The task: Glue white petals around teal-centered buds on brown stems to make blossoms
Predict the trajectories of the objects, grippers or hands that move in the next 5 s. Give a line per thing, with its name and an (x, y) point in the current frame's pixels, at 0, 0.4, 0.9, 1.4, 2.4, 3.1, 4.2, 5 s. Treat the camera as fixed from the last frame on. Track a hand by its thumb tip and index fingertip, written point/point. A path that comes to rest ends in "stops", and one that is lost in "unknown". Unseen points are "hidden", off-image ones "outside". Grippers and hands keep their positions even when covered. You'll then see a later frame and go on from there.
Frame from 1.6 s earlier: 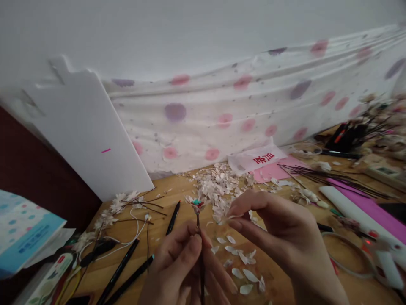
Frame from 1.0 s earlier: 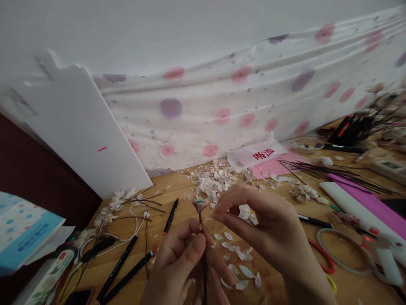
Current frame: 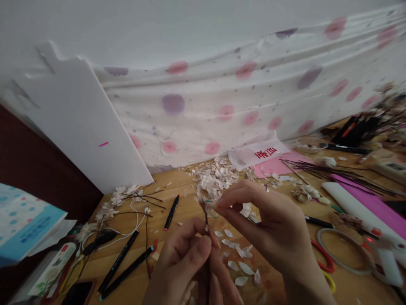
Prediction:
brown stem with teal-centered blossom: (207, 227) (207, 228) (208, 228) (204, 224) (208, 225) (212, 225) (208, 236) (213, 236)
white petal: (211, 204) (211, 204) (211, 204) (204, 201) (218, 200) (216, 201) (218, 254) (223, 253)
left hand: (204, 231)/(214, 243) (201, 230)/(212, 238) (204, 232)/(216, 243) (200, 223)/(216, 231) (203, 227)/(213, 237) (203, 227)/(216, 238) (203, 225)/(221, 220) (210, 229)/(227, 244)
right hand: (218, 204)/(219, 215) (214, 206)/(218, 212) (214, 204)/(217, 208) (202, 210)/(207, 223) (221, 199)/(223, 192) (220, 198)/(221, 205) (211, 248)/(206, 233) (208, 247)/(219, 246)

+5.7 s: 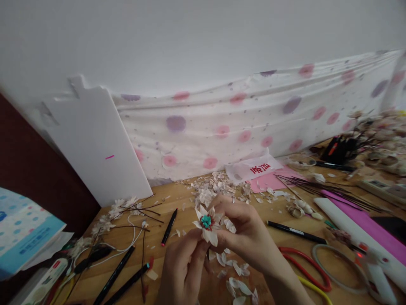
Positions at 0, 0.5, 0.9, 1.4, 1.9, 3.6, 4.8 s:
brown stem with teal-centered blossom: (206, 230) (203, 231) (200, 234) (201, 238) (195, 232) (187, 251) (168, 256)
white petal: (211, 236) (212, 236) (213, 238) (216, 233) (211, 228) (192, 219) hidden
left hand: (206, 237)/(220, 237) (203, 237)/(211, 238) (190, 236)/(201, 237) (187, 240)/(198, 236) (187, 234)/(196, 238) (190, 249)/(195, 256) (171, 267)/(184, 256)
right hand: (198, 235)/(208, 237) (202, 238)/(210, 233) (219, 243)/(224, 258) (220, 231)/(227, 252) (227, 219)/(222, 212) (214, 246)/(208, 249) (283, 254)/(282, 281)

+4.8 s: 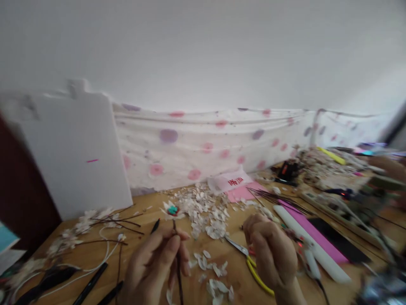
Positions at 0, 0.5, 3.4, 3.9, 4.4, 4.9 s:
brown stem with teal-centered blossom: (176, 233) (199, 237) (215, 252) (219, 255) (224, 258) (221, 259)
white hot glue gun: (309, 257) (309, 257) (282, 280) (284, 291) stops
left hand: (183, 234)/(184, 237) (203, 238)/(206, 239) (220, 251)/(227, 274) unknown
right hand: (252, 227)/(251, 245) (341, 258)/(339, 262) outside/(278, 295) outside outside/(291, 302) outside/(288, 301)

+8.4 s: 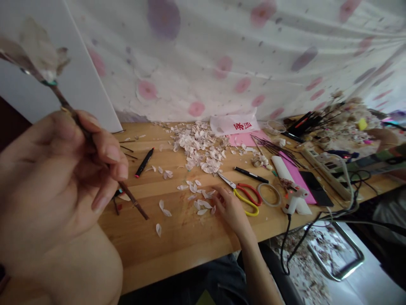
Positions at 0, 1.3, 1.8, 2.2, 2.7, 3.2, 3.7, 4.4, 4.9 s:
brown stem with teal-centered blossom: hidden hidden (96, 124) (108, 121) (184, 142) (207, 150) stops
white petal: hidden hidden (190, 176) (193, 152) (228, 133) (222, 128) (218, 128) stops
right hand: (215, 196)/(210, 192) (203, 183)/(203, 181) (185, 179)/(186, 174) (197, 146)/(194, 147) (232, 136)/(239, 135) (226, 131)/(231, 131) (227, 129)/(229, 125) (221, 130)/(227, 115) (221, 128)/(229, 109)

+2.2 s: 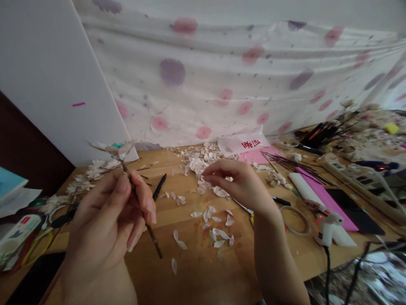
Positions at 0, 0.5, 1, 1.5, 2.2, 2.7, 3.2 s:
brown stem with teal-centered blossom: (130, 180) (193, 179) (215, 184) stops
white petal: (202, 181) (233, 169) (227, 165) (224, 164) (222, 162) stops
left hand: (148, 184)/(142, 184) (199, 170)/(194, 182) (214, 178)/(220, 189) (214, 177)/(223, 187) (217, 179)/(225, 189) (217, 179)/(226, 189) (214, 179)/(222, 187)
right hand: (206, 176)/(203, 177) (238, 171)/(244, 172) (231, 166)/(235, 169) (232, 163)/(233, 163) (227, 163)/(230, 152) (226, 161)/(231, 148) (226, 162)/(228, 149)

